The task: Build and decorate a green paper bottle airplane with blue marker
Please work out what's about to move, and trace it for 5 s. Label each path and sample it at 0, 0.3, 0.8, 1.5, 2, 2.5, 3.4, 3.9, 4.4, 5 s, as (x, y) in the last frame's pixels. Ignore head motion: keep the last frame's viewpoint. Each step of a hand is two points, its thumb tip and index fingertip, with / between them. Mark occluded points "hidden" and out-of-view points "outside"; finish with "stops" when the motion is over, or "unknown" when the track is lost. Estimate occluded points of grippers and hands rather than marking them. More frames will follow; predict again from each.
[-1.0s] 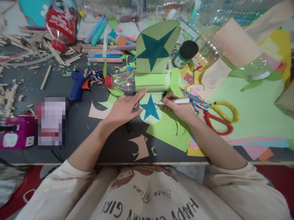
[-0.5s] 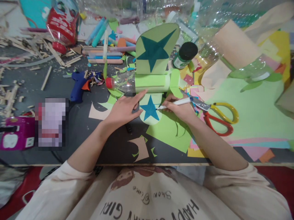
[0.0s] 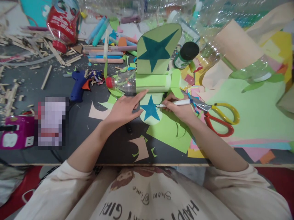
white marker with blue tip: (175, 103) (178, 102) (176, 104) (176, 103) (176, 102) (179, 102) (181, 103) (180, 110) (179, 109) (177, 109)
right hand: (162, 103)/(165, 105) (164, 102)/(165, 105) (162, 104)/(164, 107) (164, 104)/(166, 107) (163, 101)/(165, 105) (166, 102)/(167, 106) (167, 100)/(168, 103) (164, 107)/(166, 109) stops

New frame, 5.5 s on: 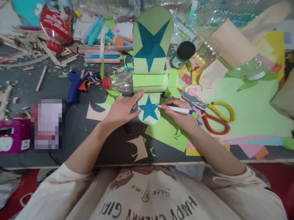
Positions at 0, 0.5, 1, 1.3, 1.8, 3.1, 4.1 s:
green paper and bottle airplane with blue stars: (149, 82) (149, 83) (149, 82) (149, 82) (149, 82) (149, 82) (155, 65)
white marker with blue tip: (175, 109) (176, 108) (175, 108) (175, 109) (177, 107) hidden (181, 94)
left hand: (139, 108)/(144, 91) (138, 108)/(144, 90) (139, 108)/(144, 90) (139, 108)/(144, 91) (139, 108)/(144, 91) (138, 103)/(144, 94) (146, 110)/(145, 95)

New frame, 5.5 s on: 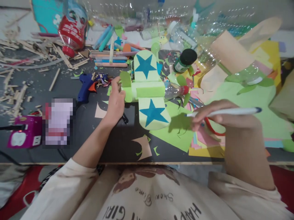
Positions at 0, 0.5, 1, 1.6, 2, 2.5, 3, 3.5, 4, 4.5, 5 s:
green paper and bottle airplane with blue stars: (150, 90) (151, 89) (155, 93) (154, 96) stops
white marker with blue tip: (225, 112) (192, 97) (208, 97) (175, 97) (171, 100) (170, 101) (169, 102) (174, 99) (171, 100) (171, 103) (170, 100)
left hand: (125, 89)/(123, 77) (125, 89)/(128, 82) (138, 105)/(135, 84) (136, 108)/(135, 93) (137, 109)/(135, 95) (138, 109)/(136, 94) (138, 108)/(136, 94) (137, 108)/(135, 94) (137, 108)/(136, 93) (137, 109)/(134, 96) (137, 108)/(135, 94)
right hand: (185, 131)/(177, 112) (175, 98)/(180, 90) (188, 92)/(186, 89) (155, 96)/(156, 95) (151, 98)/(155, 101) (151, 98)/(155, 103) (150, 102)/(154, 106) (152, 100)/(158, 103) (151, 97)/(157, 103) (151, 103)/(159, 108) (151, 97)/(156, 102)

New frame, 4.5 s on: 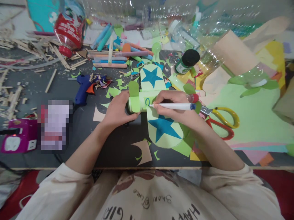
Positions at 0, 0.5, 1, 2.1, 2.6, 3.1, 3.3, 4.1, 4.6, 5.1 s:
right hand: (152, 106)/(160, 111) (151, 100)/(156, 105) (150, 106)/(156, 110) (151, 102)/(158, 107) (150, 106)/(159, 111) (150, 104)/(157, 109) (151, 105)/(158, 112) (153, 102)/(157, 107) (152, 102)/(157, 107) (152, 104)/(160, 109)

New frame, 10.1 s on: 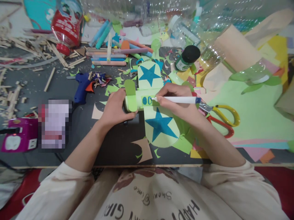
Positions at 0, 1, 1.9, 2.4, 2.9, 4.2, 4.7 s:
white marker with blue tip: (176, 100) (175, 102) (175, 102) (178, 99) (181, 96) (173, 103) (177, 97)
left hand: (134, 109)/(133, 95) (134, 109)/(133, 95) (135, 109)/(133, 94) (134, 109)/(133, 94) (130, 107)/(128, 91) (130, 109)/(129, 93) (130, 108)/(130, 90)

